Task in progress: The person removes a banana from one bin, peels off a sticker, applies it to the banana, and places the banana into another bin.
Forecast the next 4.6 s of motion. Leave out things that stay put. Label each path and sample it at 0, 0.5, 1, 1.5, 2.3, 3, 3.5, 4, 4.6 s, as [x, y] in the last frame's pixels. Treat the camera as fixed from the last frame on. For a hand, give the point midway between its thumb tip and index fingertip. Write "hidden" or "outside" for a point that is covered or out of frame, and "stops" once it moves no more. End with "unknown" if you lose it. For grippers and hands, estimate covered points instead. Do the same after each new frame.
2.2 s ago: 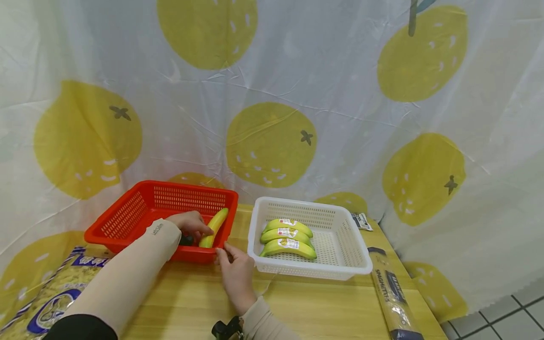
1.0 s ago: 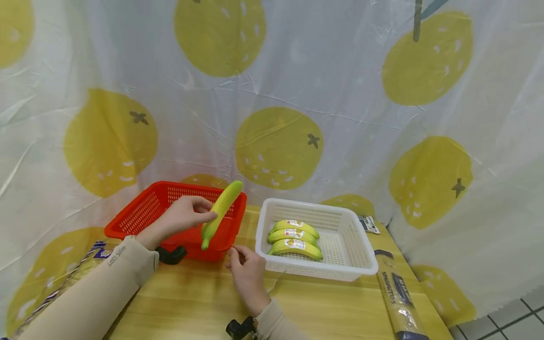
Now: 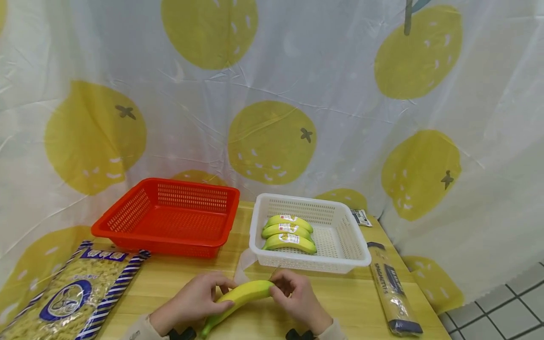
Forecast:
yellow banana: [238, 297] [239, 302] [240, 305] [240, 306] [241, 311] stops
printed fruit sticker: hidden hidden hidden hidden [262, 286] [251, 294] [245, 300] [243, 301] [240, 303]
right hand: [264, 288] [266, 308] [265, 289] [265, 278] [260, 280] [250, 287] [245, 293] [248, 291] [250, 285]

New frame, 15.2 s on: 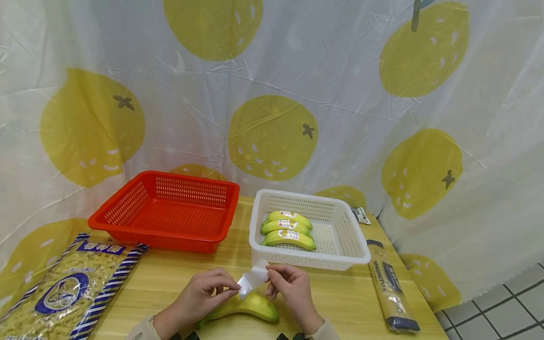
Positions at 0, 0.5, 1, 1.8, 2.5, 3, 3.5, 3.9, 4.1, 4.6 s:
white sticker backing strip: [258, 269] [259, 269] [262, 268] [261, 265] [256, 261] [245, 259] stops
right hand: [262, 272] [263, 270] [268, 267] [273, 264] [266, 277] [251, 286] [242, 294] stops

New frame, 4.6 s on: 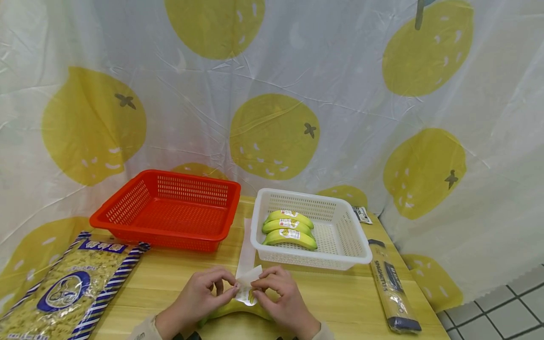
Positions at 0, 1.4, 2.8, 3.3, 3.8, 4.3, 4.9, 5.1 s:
left hand: [231, 289] [229, 300] [233, 302] [235, 308] [235, 307] [236, 305] stops
right hand: [246, 292] [245, 303] [243, 300] [244, 305] [242, 307] [241, 305] stops

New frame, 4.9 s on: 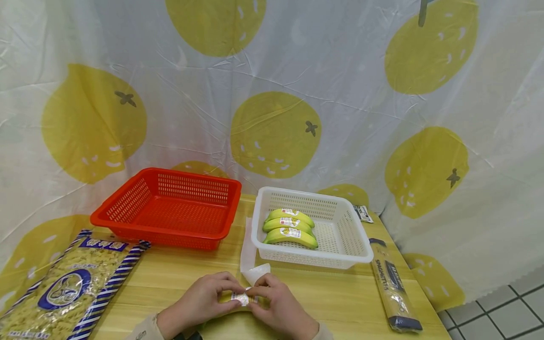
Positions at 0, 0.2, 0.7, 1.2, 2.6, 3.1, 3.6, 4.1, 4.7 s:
yellow banana: [239, 299] [239, 298] [238, 297] [238, 297] [275, 309] [284, 307] [301, 248] [293, 231] hidden
printed fruit sticker: [242, 298] [242, 298] [243, 296] [244, 296] [286, 308] [295, 306] [313, 250] [298, 228] hidden
left hand: [238, 301] [237, 300] [236, 299] [234, 300] [243, 243] [250, 241] stops
right hand: [240, 302] [239, 301] [242, 298] [245, 301] [287, 317] [298, 315] [314, 260] [308, 230] unknown

